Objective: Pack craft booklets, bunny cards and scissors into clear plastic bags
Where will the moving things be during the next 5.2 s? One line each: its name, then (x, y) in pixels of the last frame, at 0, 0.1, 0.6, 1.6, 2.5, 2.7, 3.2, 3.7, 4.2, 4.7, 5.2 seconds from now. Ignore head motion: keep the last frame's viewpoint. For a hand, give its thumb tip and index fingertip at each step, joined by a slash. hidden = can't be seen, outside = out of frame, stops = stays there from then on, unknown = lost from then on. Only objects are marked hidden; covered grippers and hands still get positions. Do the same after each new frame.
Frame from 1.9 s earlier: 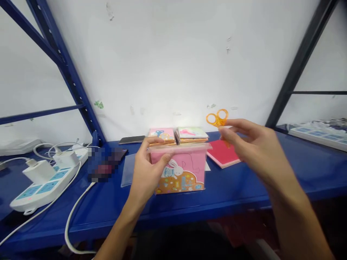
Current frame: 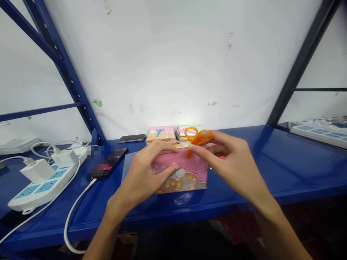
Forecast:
orange scissors: (196, 140) (201, 136) (201, 137) (187, 152) (184, 158) (182, 162) (181, 164) (185, 177) (186, 177) (190, 179) (188, 176)
left hand: (177, 164)/(181, 151) (178, 165)/(180, 151) (178, 164)/(177, 154) (178, 164)/(182, 165) (176, 164)/(179, 163) (175, 162)/(177, 162) (178, 162)/(175, 167) (176, 162)/(175, 165) (174, 162)/(177, 162) (174, 161)/(178, 161) (171, 156)/(177, 157)
right hand: (191, 147)/(192, 144) (198, 141)/(198, 140) (196, 143)/(196, 137) (189, 148)/(191, 164) (190, 151)/(188, 153) (189, 153)/(187, 158) (189, 157)/(187, 161) (191, 155)/(186, 159) (189, 157)/(188, 162) (192, 159)/(191, 162) (192, 159)/(190, 159)

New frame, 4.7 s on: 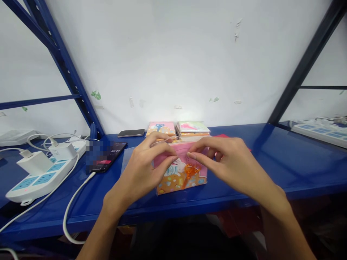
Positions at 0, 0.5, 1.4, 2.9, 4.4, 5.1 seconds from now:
left hand: (174, 156)/(179, 156) (171, 151)/(178, 152) (171, 149)/(171, 142) (170, 153)/(164, 157) (174, 149)/(164, 148) (173, 149)/(166, 162)
right hand: (192, 154)/(191, 157) (193, 154)/(190, 154) (207, 148)/(207, 145) (207, 151)/(212, 155) (211, 150)/(225, 152) (195, 147)/(200, 137)

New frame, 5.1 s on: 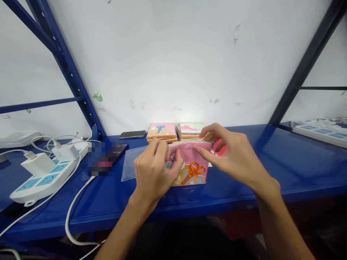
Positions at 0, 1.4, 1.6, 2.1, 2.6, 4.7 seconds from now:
orange scissors: (192, 172) (193, 173) (192, 172) (193, 173) (200, 170) hidden
bagged pink booklet with bunny card: (183, 165) (181, 165) (181, 165) (182, 165) (189, 163) (201, 123)
red craft booklet: (223, 149) (223, 149) (223, 149) (223, 149) (223, 149) (263, 209)
left hand: (174, 150)/(167, 163) (167, 148)/(172, 141) (167, 148)/(170, 140) (165, 149)/(170, 140) (166, 150)/(165, 133) (253, 217)/(267, 224)
right hand: (196, 149)/(201, 138) (196, 145)/(199, 149) (196, 144)/(198, 148) (197, 146)/(198, 149) (202, 143)/(201, 147) (266, 181)/(266, 180)

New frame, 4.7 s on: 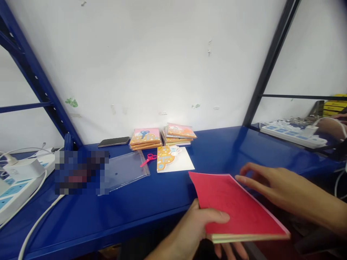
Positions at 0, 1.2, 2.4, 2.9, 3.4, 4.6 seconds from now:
red craft booklet: (234, 206) (196, 169) (107, 136) (119, 141) (153, 152) (178, 165)
folded orange bunny card: (175, 158) (175, 158) (175, 162) (185, 159) (190, 149) (190, 169)
left hand: (226, 216)/(239, 220) (183, 167)/(177, 156) (109, 140)/(103, 129) (119, 142)/(116, 130) (147, 151)/(143, 135) (179, 167)/(168, 150)
right hand: (239, 179)/(239, 177) (196, 168)/(195, 156) (163, 175)/(154, 159) (164, 147)/(166, 145) (200, 125)/(186, 133) (190, 156)/(195, 146)

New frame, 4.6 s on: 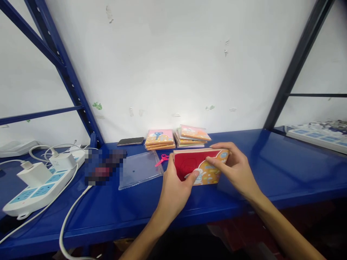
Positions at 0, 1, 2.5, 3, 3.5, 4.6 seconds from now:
red craft booklet: (197, 166) (67, 120) (159, 144) (170, 155) (172, 165) (180, 119)
folded orange bunny card: (207, 171) (112, 117) (173, 150) (180, 166) (180, 177) (180, 140)
clear plastic bag: (140, 169) (140, 169) (207, 196) (217, 201) (223, 198) (190, 172)
left hand: (196, 168)/(184, 151) (96, 130)/(82, 117) (159, 150)/(143, 136) (168, 158)/(158, 143) (170, 166)/(164, 146) (179, 159)/(169, 140)
right hand: (207, 158)/(213, 149) (176, 164)/(164, 156) (206, 146)/(207, 157) (203, 151)/(199, 155) (205, 144)/(197, 153) (207, 135)/(210, 116)

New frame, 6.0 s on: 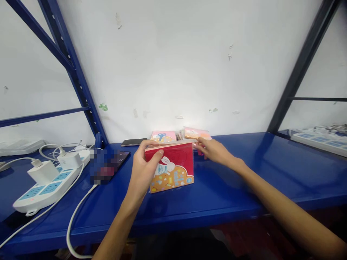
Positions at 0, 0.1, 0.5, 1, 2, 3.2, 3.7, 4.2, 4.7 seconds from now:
red craft booklet: (171, 167) (170, 167) (171, 167) (172, 167) (173, 168) (189, 194) stops
folded orange bunny card: (171, 177) (170, 177) (171, 178) (172, 178) (171, 178) (189, 206) stops
clear plastic bag: (171, 168) (170, 168) (171, 168) (172, 168) (173, 168) (189, 194) stops
pink scissors: (200, 148) (201, 138) (193, 148) (192, 142) (176, 173) (189, 194) stops
left hand: (165, 148)/(158, 146) (164, 147)/(158, 146) (167, 150)/(158, 145) (170, 156)/(161, 145) (166, 157)/(162, 147) (179, 174)/(181, 174) (183, 173)/(184, 178) (180, 174)/(182, 177) (173, 176)/(175, 179)
right hand: (194, 146)/(197, 149) (199, 137)/(200, 140) (190, 153)/(188, 144) (197, 142)/(189, 140) (186, 147)/(179, 137) (198, 171)/(194, 171) (194, 173)/(188, 173) (200, 174)/(188, 172) (202, 171)/(191, 171)

